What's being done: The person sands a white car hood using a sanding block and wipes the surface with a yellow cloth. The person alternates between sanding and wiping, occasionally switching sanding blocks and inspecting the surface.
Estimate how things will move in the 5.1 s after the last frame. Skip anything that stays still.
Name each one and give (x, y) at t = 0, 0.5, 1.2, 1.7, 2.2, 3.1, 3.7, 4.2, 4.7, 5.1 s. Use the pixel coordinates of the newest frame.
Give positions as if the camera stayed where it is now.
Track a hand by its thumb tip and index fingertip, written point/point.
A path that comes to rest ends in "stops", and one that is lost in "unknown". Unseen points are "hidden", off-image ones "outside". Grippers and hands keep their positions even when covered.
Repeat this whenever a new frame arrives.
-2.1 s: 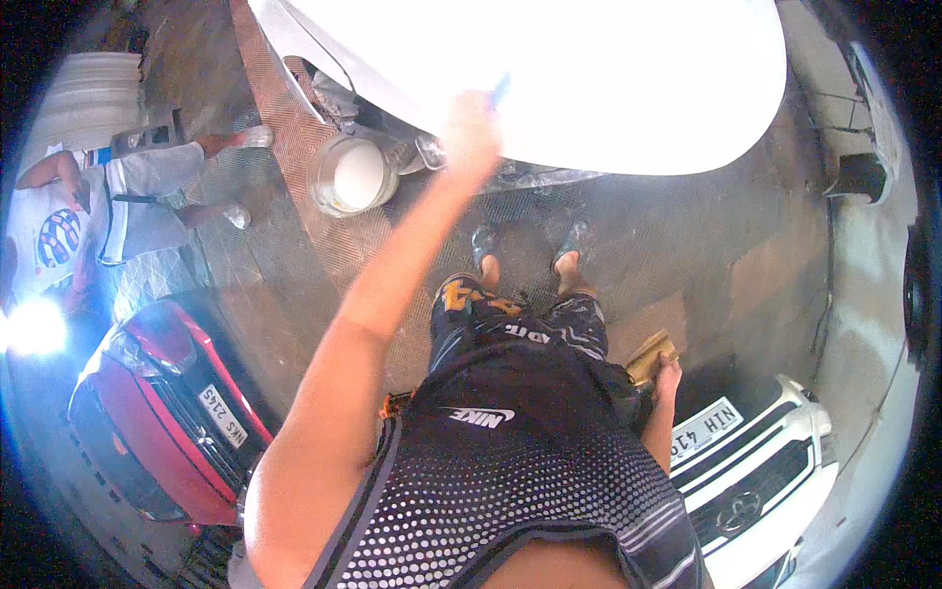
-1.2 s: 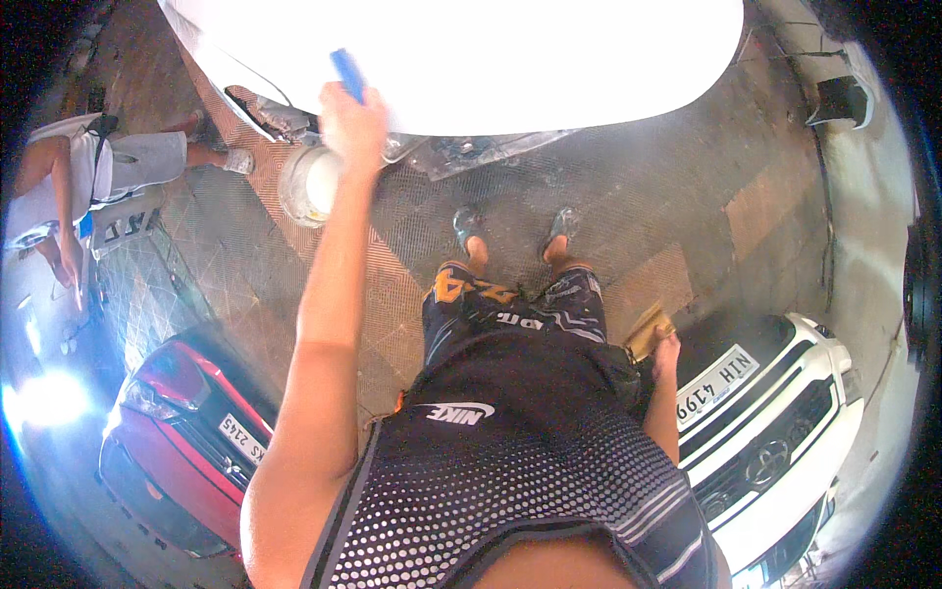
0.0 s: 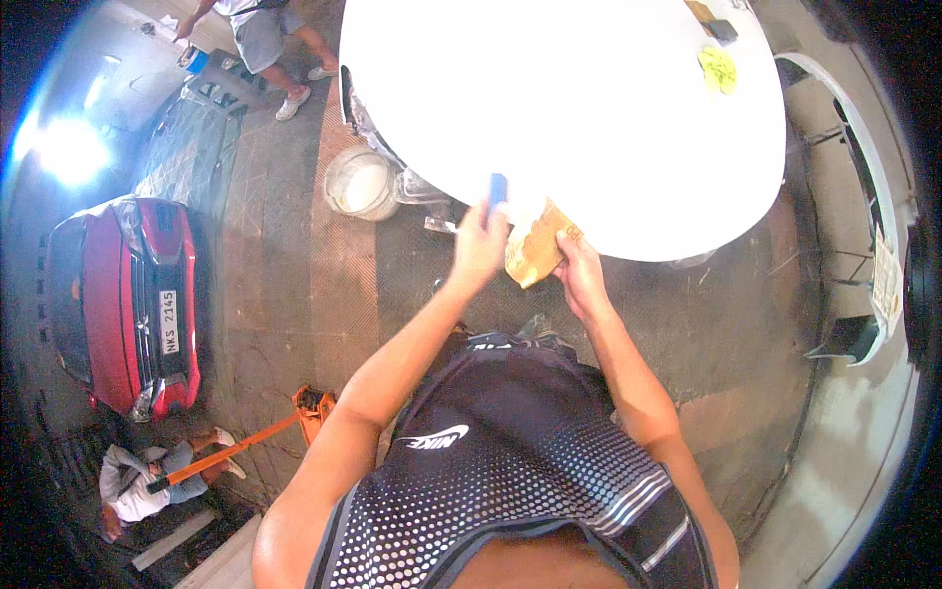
blue sanding block: (496, 196) (412, 59) (612, 99) (580, 72) (635, 174) (437, 227) (416, 185) (472, 142) (349, 178) (367, 207)
tan-backed sandpaper sheet: (540, 244) (627, 350) (699, 340) (698, 356) (645, 202) (435, 221) (420, 183) (475, 137) (349, 178) (367, 207)
yellow-green cloth: (717, 68) (717, 68) (717, 68) (717, 68) (717, 68) (717, 68) (717, 68) (717, 68) (709, 67) (676, 71)
left hand: (506, 211)/(500, 201) (418, 74)/(406, 69) (589, 115)/(583, 96) (571, 91)/(564, 79) (635, 188)/(625, 161) (445, 247)/(427, 208) (408, 207)/(390, 165) (467, 166)/(451, 121) (352, 165)/(349, 162) (362, 197)/(367, 198)
right hand: (562, 232)/(552, 224) (645, 355)/(641, 350) (719, 347)/(711, 345) (714, 360)/(711, 358) (657, 199)/(640, 197) (472, 214)/(454, 216) (418, 182)/(417, 177) (478, 147)/(475, 150) (686, 72)/(724, 74) (671, 77)/(689, 70)

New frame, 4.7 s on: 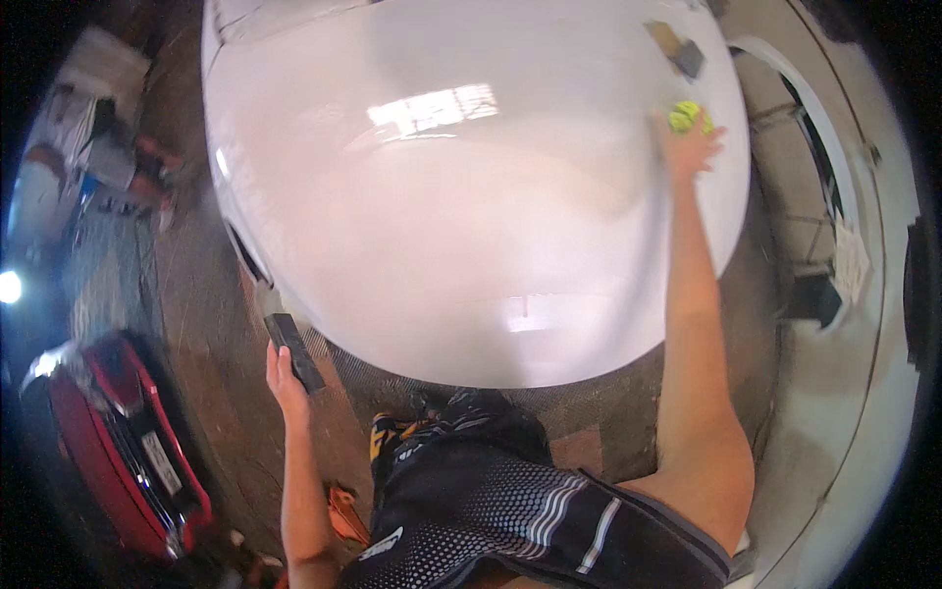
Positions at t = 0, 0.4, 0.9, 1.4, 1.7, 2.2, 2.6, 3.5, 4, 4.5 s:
blue sanding block: (293, 350) (322, 372) (369, 347) (400, 244) (384, 220) (317, 172) (341, 180) (338, 187) (389, 227) (379, 152)
tan-backed sandpaper sheet: (293, 350) (322, 372) (369, 347) (401, 238) (384, 215) (318, 166) (341, 174) (339, 182) (391, 221) (380, 146)
yellow-green cloth: (687, 119) (653, 136) (471, 180) (475, 134) (534, 128) (522, 134) (521, 132) (524, 134) stops
left hand: (291, 341)/(284, 326) (314, 367)/(317, 355) (353, 343)/(358, 323) (423, 261)/(405, 238) (398, 235)/(383, 212) (341, 189)/(328, 170) (363, 203)/(352, 180) (355, 213)/(341, 194) (381, 231)/(371, 210) (372, 175)/(366, 150)
right hand: (656, 119)/(700, 116) (641, 135)/(662, 123) (459, 181)/(477, 164) (461, 131)/(482, 105) (513, 129)/(531, 95) (501, 141)/(514, 104) (501, 138)/(514, 103) (504, 141)/(516, 104) stops

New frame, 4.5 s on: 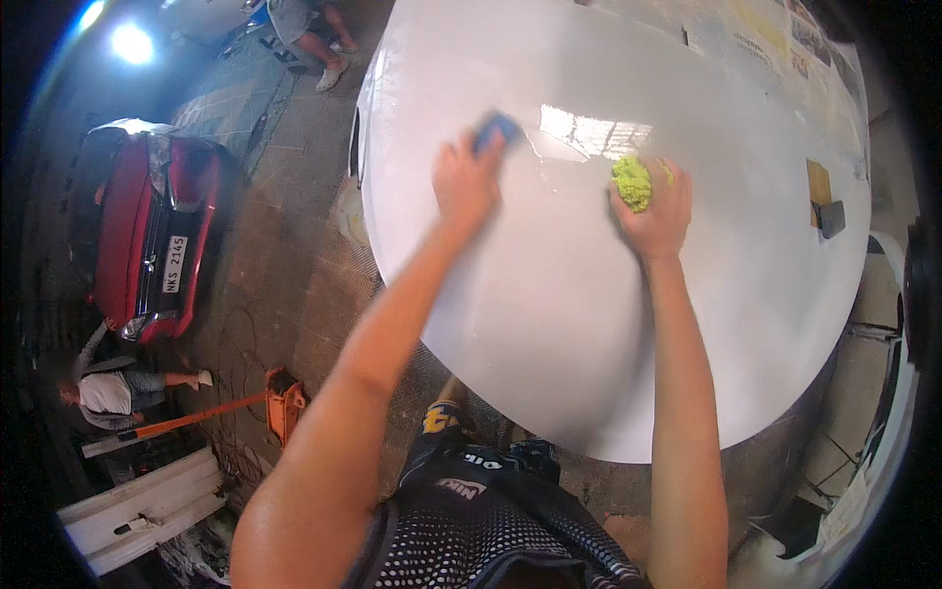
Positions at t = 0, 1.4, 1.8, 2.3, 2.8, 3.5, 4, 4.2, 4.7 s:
blue sanding block: (495, 134) (394, 95) (434, 73) (410, 89) (471, 160) (408, 107) (415, 104) (479, 205) (496, 258)
tan-backed sandpaper sheet: (497, 130) (396, 90) (437, 68) (411, 84) (473, 155) (411, 102) (417, 99) (481, 200) (499, 253)
yellow-green cloth: (631, 183) (616, 175) (612, 174) (612, 175) (630, 179) (616, 175) (626, 173) (636, 176) (638, 175)
left hand: (478, 150)/(484, 126) (413, 115)/(403, 101) (463, 98)/(454, 86) (432, 114)/(425, 95) (461, 173)/(459, 148) (427, 136)/(422, 115) (427, 119)/(416, 103) (473, 199)/(467, 177) (469, 220)/(466, 199)

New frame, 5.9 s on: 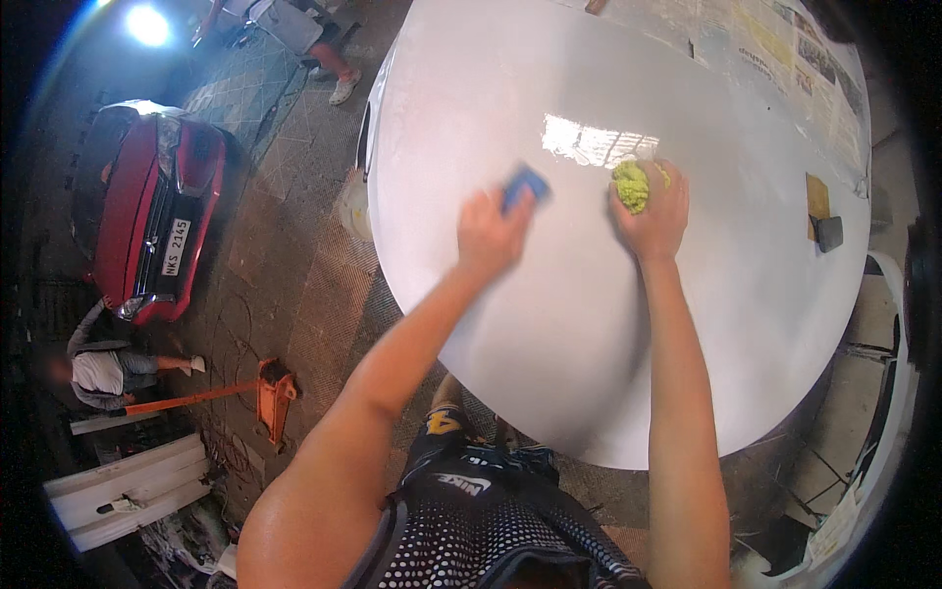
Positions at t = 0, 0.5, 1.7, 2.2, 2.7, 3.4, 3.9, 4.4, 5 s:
blue sanding block: (523, 190) (508, 181) (522, 176) (471, 159) (399, 116) (502, 302) (476, 281) (434, 235) (430, 182)
tan-backed sandpaper sheet: (525, 186) (511, 177) (525, 171) (473, 155) (400, 112) (503, 297) (478, 277) (435, 231) (431, 177)
yellow-green cloth: (631, 186) (632, 187) (633, 189) (633, 187) (623, 181) (642, 175) (642, 171) (645, 165) (637, 170)
left hand: (496, 168)/(490, 151) (489, 170)/(482, 154) (497, 152)/(488, 142) (472, 166)/(462, 152) (426, 143)/(415, 130) (498, 297)/(493, 277) (475, 281)/(466, 264) (453, 257)/(441, 240) (445, 209)/(439, 194)
right hand: (615, 187)/(640, 162) (612, 189)/(638, 162) (615, 191)/(640, 165) (615, 188)/(640, 162) (609, 181)/(633, 156) (621, 175)/(649, 151) stops

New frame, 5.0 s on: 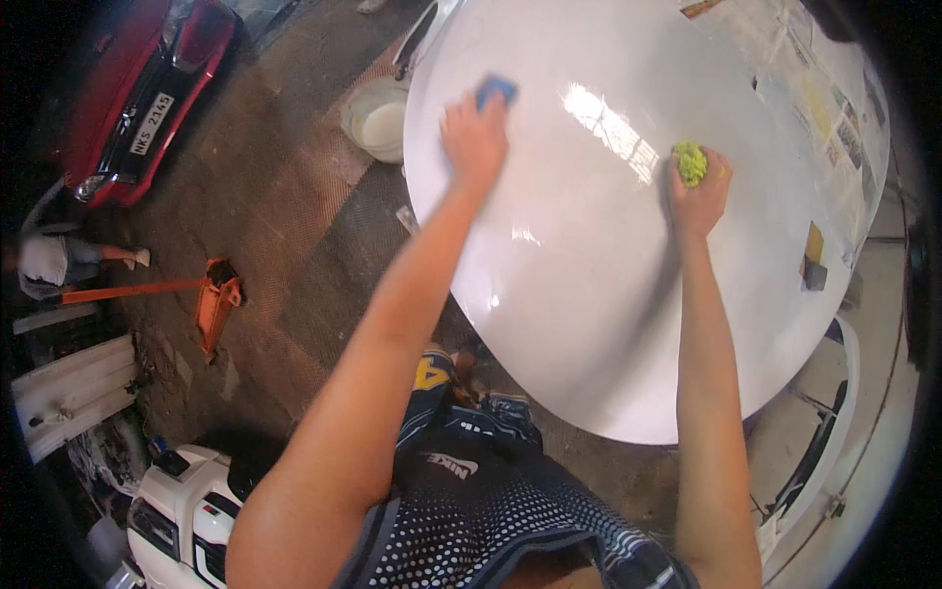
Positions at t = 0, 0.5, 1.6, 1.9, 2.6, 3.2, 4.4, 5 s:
blue sanding block: (495, 96) (535, 97) (515, 18) (529, 145) (510, 104) (561, 215) (556, 61) outside
tan-backed sandpaper sheet: (497, 91) (539, 93) (519, 16) (533, 142) (514, 100) (573, 209) (499, 447) (508, 433)
yellow-green cloth: (689, 163) (686, 175) (678, 169) (687, 178) (681, 165) (697, 189) stops
left hand: (500, 127)/(499, 110) (534, 121)/(534, 103) (522, 43)/(519, 29) (522, 147)/(532, 125) (511, 129)/(507, 110) (563, 236)/(561, 205) (526, 53)/(539, 46) (532, 9)/outside
right hand: (673, 159)/(703, 147) (669, 171)/(699, 158) (666, 167)/(697, 156) (673, 173)/(704, 163) (665, 161)/(695, 149) (587, 225)/(586, 219) (513, 468)/(514, 460) (519, 462)/(519, 454)

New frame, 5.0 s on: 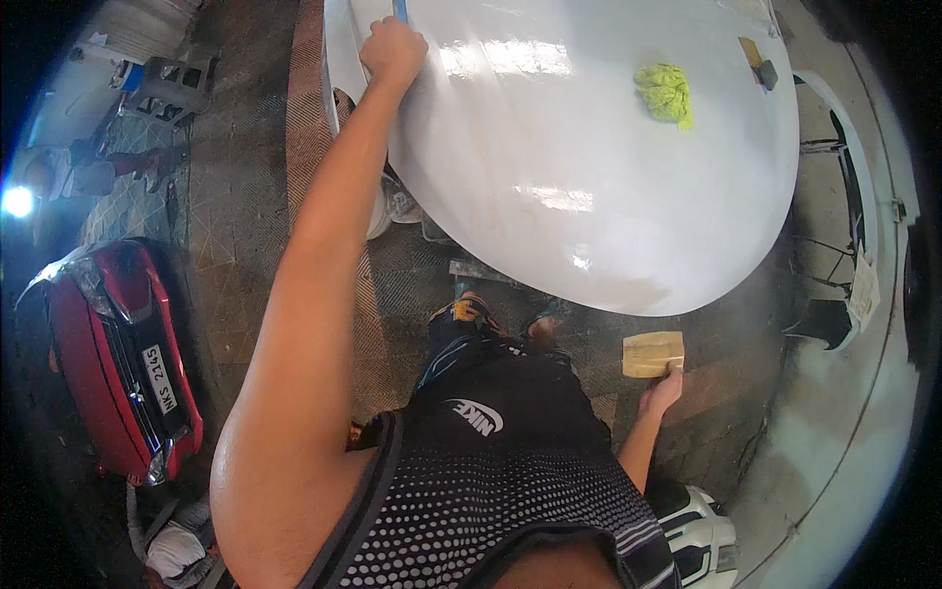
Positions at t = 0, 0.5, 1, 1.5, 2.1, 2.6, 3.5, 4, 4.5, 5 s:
blue sanding block: (400, 12) (528, 96) (565, 170) (572, 80) (486, 49) (420, 20) (461, 108) (441, 144) (596, 272) (501, 273)
tan-backed sandpaper sheet: (652, 353) (657, 375) (639, 388) (647, 389) (654, 380) (646, 381) (647, 389) (660, 398) (664, 378) (589, 322)
left hand: (415, 34)/(396, 32) (516, 119)/(503, 108) (540, 179)/(534, 162) (553, 97)/(548, 88) (475, 77)/(468, 65) (424, 48)/(413, 39) (452, 136)/(448, 120) (447, 168)/(430, 158) (590, 289)/(584, 275) (510, 273)/(490, 256)
right hand: (675, 366)/(670, 360) (674, 387)/(670, 380) (659, 395)/(657, 390) (668, 394)/(665, 388) (674, 385)/(672, 379) (667, 387)/(666, 382) (663, 393)/(665, 386) (674, 399)/(675, 391) (678, 381)/(678, 371) (609, 319)/(604, 305)

